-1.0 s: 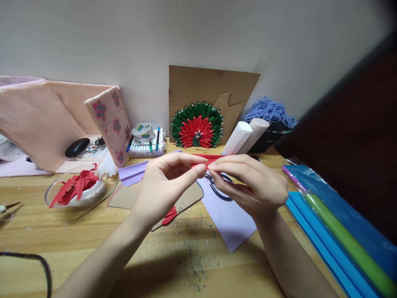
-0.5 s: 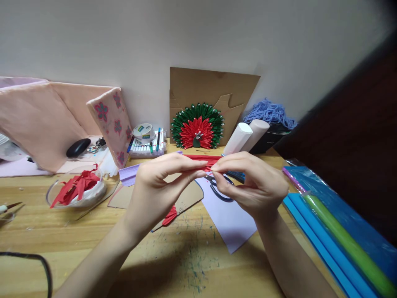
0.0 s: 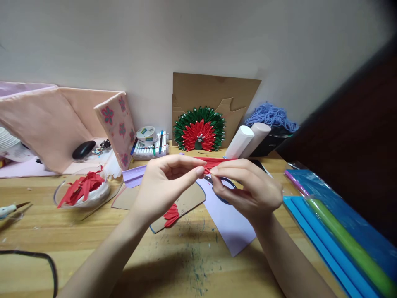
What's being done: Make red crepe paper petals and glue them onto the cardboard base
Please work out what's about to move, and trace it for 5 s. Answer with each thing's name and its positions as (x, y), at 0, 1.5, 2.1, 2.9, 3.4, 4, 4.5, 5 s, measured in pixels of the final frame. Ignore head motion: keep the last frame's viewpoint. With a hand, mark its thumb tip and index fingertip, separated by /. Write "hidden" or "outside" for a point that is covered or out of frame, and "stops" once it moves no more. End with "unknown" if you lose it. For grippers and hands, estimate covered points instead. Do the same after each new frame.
red crepe paper petal: (208, 169) (199, 170) (196, 169) (194, 175) (181, 179) (184, 176) (185, 178) (189, 171)
left hand: (207, 170)/(205, 164) (196, 167)/(195, 163) (195, 164)/(194, 161) (195, 171)/(196, 169) (182, 173)/(183, 171) (184, 170)/(183, 173) (185, 176)/(188, 175) (188, 170)/(190, 166)
right hand: (214, 175)/(212, 176) (209, 177)/(204, 177) (206, 172)/(200, 173) (195, 178)/(193, 184) (185, 184)/(183, 188) (185, 180)/(186, 186) (184, 181)/(186, 187) (191, 174)/(193, 168)

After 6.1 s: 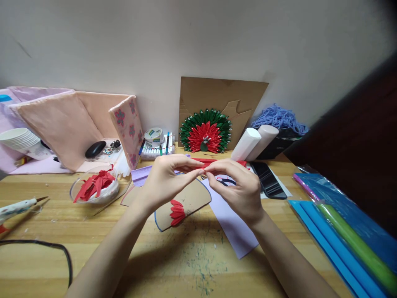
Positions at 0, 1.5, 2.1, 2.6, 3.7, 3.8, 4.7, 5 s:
red crepe paper petal: (205, 168) (207, 171) (209, 169) (210, 168) (202, 167) (196, 171) (199, 197) (201, 199)
left hand: (205, 171)/(206, 167) (207, 171)/(205, 172) (208, 176)/(212, 167) (208, 171)/(212, 167) (206, 172)/(203, 160) (203, 175)/(198, 164) (177, 207)/(166, 203) (171, 210)/(160, 197)
right hand: (210, 173)/(205, 172) (210, 174)/(212, 167) (211, 173)/(212, 168) (213, 171)/(211, 167) (202, 174)/(204, 170) (197, 176)/(198, 172) (200, 197)/(198, 196) (201, 199)/(199, 197)

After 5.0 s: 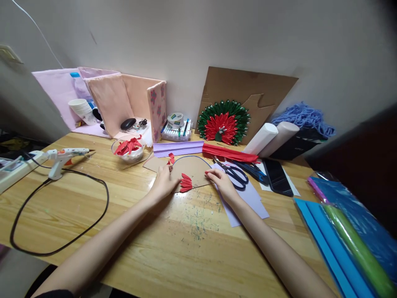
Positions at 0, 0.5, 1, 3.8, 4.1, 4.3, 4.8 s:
red crepe paper petal: (207, 173) (211, 169) (221, 181) hidden hidden hidden hidden
semicircular cardboard base with red petals: (190, 173) (191, 173) (191, 150) (192, 183) stops
left hand: (180, 178)/(173, 167) (183, 160)/(182, 162) (181, 130)/(180, 139) unknown
right hand: (206, 173)/(205, 173) (212, 169)/(210, 169) (228, 159)/(223, 161) (225, 178)/(223, 177) (214, 167)/(211, 167) (199, 159)/(196, 157) (186, 159)/(180, 156)

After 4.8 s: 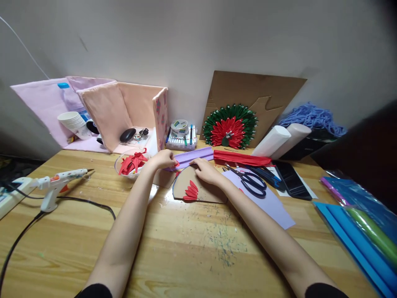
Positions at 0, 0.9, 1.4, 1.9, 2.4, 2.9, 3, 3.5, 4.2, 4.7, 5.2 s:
small red crepe paper piece: (177, 164) (190, 168) (229, 180) (242, 193) (244, 191) (245, 193) stops
left hand: (177, 165)/(175, 166) (178, 168)/(179, 166) (230, 180)/(233, 181) (243, 190)/(241, 196) (244, 192)/(241, 196) (245, 194)/(243, 189) (245, 194)/(245, 191) (246, 190)/(244, 190) (248, 193)/(248, 193) stops
right hand: (198, 170)/(190, 167) (190, 171)/(190, 170) (232, 180)/(227, 184) (245, 190)/(242, 191) (249, 190)/(248, 191) (249, 192)/(246, 191) (249, 192)/(247, 191) (247, 194)/(249, 192) (248, 194)/(248, 193) (250, 194)/(250, 192) (251, 192)/(249, 191)

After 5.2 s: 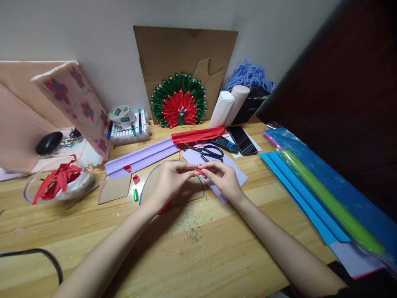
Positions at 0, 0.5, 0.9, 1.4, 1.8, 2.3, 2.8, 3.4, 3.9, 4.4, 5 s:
right hand: (201, 170)/(201, 169) (200, 173)/(201, 168) (203, 171)/(202, 168) (202, 171)/(202, 168) (202, 173)/(202, 169) (202, 174)/(198, 171) (201, 171)/(200, 171) (201, 171)/(202, 171) (202, 171)/(203, 171) (205, 174)/(204, 175) (204, 177)/(200, 177)

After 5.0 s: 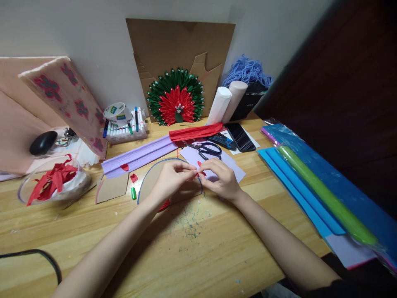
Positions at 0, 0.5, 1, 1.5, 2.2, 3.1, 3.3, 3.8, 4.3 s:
small red crepe paper piece: (200, 173) (197, 171) (198, 170) (200, 172) (201, 173) (203, 170) (204, 169) (202, 165) (203, 164)
right hand: (202, 174)/(198, 174) (198, 174)/(197, 172) (199, 172)/(199, 170) (200, 171)/(201, 171) (200, 169)/(201, 170) (198, 177)/(202, 165) (199, 174)/(202, 167) (203, 169)/(203, 165) (204, 168)/(205, 166)

